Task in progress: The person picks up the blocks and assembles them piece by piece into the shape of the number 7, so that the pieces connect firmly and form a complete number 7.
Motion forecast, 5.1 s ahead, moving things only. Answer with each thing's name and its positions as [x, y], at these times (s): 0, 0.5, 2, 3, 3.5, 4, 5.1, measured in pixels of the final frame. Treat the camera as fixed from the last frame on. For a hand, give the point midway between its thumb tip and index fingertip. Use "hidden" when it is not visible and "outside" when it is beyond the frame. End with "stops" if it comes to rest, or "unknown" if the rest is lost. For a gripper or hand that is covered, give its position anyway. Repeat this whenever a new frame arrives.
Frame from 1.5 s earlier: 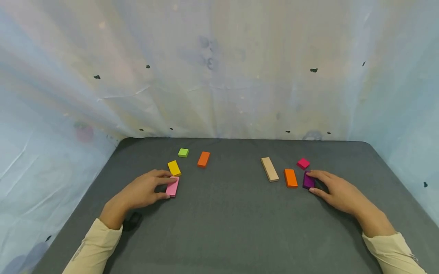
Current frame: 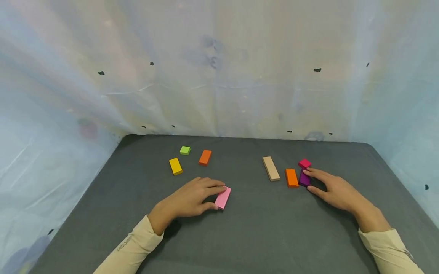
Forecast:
pink rectangular block: [223, 198] [224, 207] stops
left hand: [219, 199] [222, 210] stops

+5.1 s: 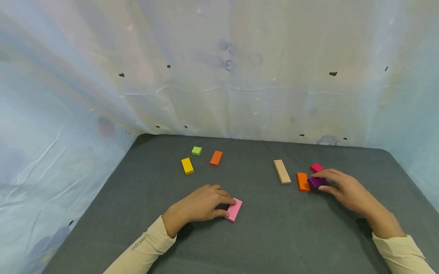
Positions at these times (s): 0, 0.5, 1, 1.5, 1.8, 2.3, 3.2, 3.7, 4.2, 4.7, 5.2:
purple rectangular block: [318, 182] [306, 185] [295, 183] [288, 183] [284, 182] [277, 183] [262, 185] [257, 185] [249, 182] [248, 187] [244, 186]
right hand: [313, 184] [302, 188] [291, 185] [284, 185] [280, 184] [273, 185] [259, 188] [252, 188] [245, 185] [243, 190] [240, 187]

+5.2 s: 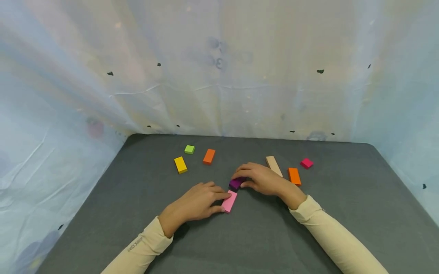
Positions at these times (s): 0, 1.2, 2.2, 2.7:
right hand: [234, 184] [233, 187] [246, 184] [269, 175]

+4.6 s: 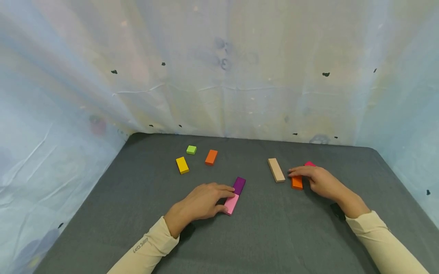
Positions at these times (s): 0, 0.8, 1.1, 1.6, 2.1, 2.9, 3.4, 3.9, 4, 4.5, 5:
orange rectangular block: [297, 181] [292, 180] [293, 181] [292, 176] [283, 174] [270, 172] [265, 172] [260, 171] [259, 170] [253, 170] [247, 170]
right hand: [297, 177] [289, 181] [290, 180] [290, 176] [280, 175] [268, 173] [263, 173] [257, 171] [256, 170] [250, 170] [244, 171]

